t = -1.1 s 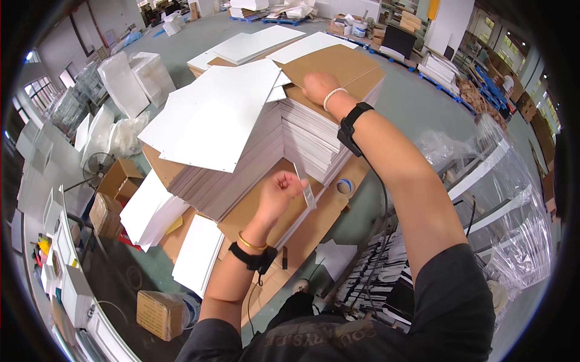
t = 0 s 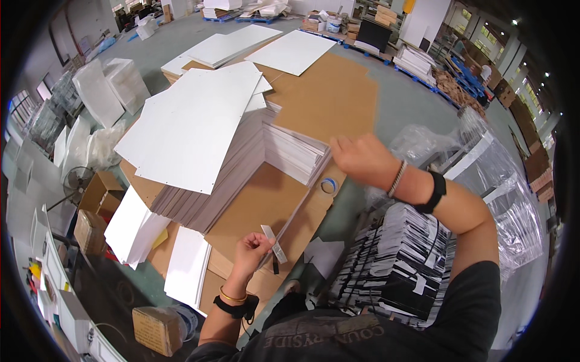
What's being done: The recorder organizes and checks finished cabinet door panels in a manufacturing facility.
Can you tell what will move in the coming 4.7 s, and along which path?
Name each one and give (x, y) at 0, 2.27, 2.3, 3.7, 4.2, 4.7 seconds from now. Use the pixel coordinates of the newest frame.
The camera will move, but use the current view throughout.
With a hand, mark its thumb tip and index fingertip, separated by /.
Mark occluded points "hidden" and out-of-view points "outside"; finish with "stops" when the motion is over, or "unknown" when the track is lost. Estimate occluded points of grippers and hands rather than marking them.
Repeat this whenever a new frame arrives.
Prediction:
small flat metal strip: (274, 243) (322, 100) stops
thin white board with brown back: (201, 127) (201, 127) (201, 127) (191, 116) (158, 72) (190, 111)
left hand: (273, 241)/(268, 241) (261, 108)/(267, 112) (257, 105)/(265, 109) (197, 176)/(198, 146) (86, 107)/(95, 100) (117, 122)/(99, 115)
right hand: (346, 154)/(347, 152) (342, 123)/(351, 119) (338, 117)/(349, 114) (338, 172)/(336, 161) (357, 199)/(354, 191) (409, 234)/(407, 225)

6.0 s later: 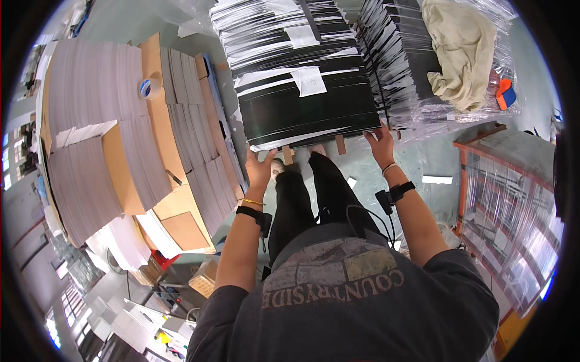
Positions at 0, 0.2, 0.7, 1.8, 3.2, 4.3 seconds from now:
stack of glossy black panels: (314, 134) (313, 132) (315, 132) (312, 129) (316, 143) (315, 153)
left hand: (275, 151)/(257, 140) (274, 150)/(258, 142) (275, 151)/(259, 140) (274, 149)/(255, 141) (274, 161)/(247, 149) (255, 157)/(250, 143)

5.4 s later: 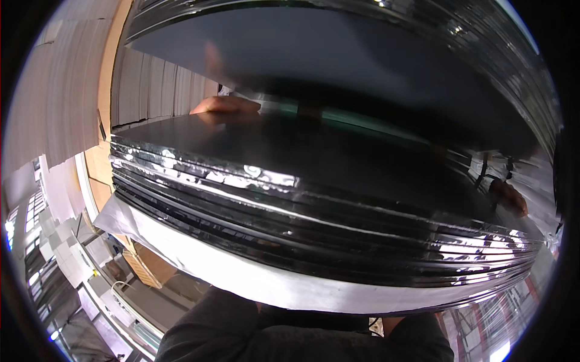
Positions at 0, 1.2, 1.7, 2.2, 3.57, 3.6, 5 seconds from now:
stack of glossy black panels: (317, 204) (217, 355) (152, 341) (136, 328) (103, 291) (101, 290) (79, 260)
left hand: (226, 166)/(214, 141) (186, 348)/(208, 335) (158, 352)/(168, 342) (156, 353)/(164, 343) (121, 326)/(128, 318) (118, 323)/(124, 315) (86, 280)/(88, 276)
right hand: (477, 203)/(472, 183) outside/(229, 338) (109, 312)/(125, 309) (94, 289)/(109, 290) (88, 272)/(96, 267) (86, 270)/(94, 265) (68, 240)/(74, 239)

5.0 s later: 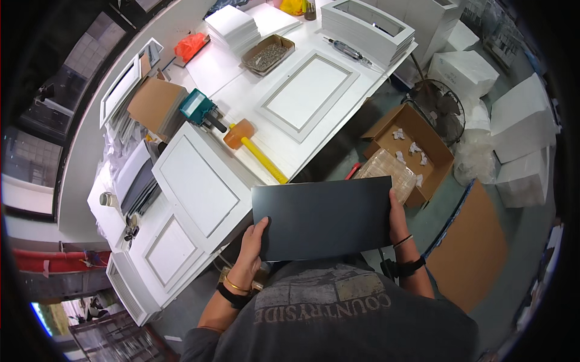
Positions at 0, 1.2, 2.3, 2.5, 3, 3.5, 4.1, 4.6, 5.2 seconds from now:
stack of glossy black panels: (323, 218) (277, 123) (210, 52) (204, 61) (212, 76) (218, 80) (220, 80) (225, 82) (218, 80)
left hand: (265, 220)/(273, 224) (255, 180)/(256, 179) (232, 68)/(233, 72) (226, 71)/(227, 75) (239, 83)/(239, 88) (242, 80)/(239, 85) (248, 81)/(245, 84) (255, 82)/(252, 86) (236, 75)/(233, 78)
right hand: (394, 189)/(379, 194) (314, 89)/(321, 108) (175, 29)/(180, 30) (168, 42)/(174, 40) (179, 63)/(188, 61) (192, 70)/(202, 67) (196, 73)/(206, 69) (199, 76)/(211, 71) (190, 62)/(198, 58)

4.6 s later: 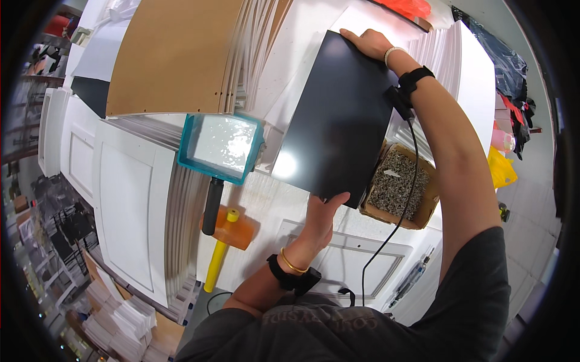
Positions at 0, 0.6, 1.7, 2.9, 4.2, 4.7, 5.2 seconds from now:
stack of glossy black panels: (337, 118) (344, 82) (356, 80) outside hidden hidden hidden
left hand: (345, 194)/(339, 178) (355, 154)/(349, 139) (352, 144)/(350, 140) outside (101, 322)/(103, 322) (109, 323)/(109, 321) (97, 312)/(99, 308)
right hand: (342, 32)/(363, 45) (369, 1)/(382, 12) (395, 24)/(415, 37) (309, 338)/(312, 346) (95, 255)/(99, 260) (119, 210)/(121, 211) (90, 225)/(93, 224)

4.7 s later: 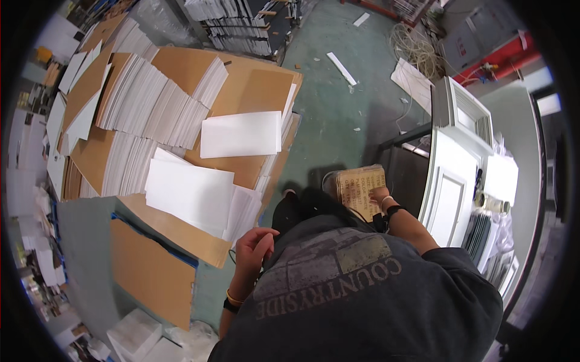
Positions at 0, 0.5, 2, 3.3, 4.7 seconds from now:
left hand: (270, 236)/(277, 235) (263, 176)/(274, 180) (254, 4)/(239, 10) (261, 9)/(248, 11) (261, 4)/(244, 9)
right hand: (372, 189)/(369, 190) (341, 109)/(343, 117) outside stops

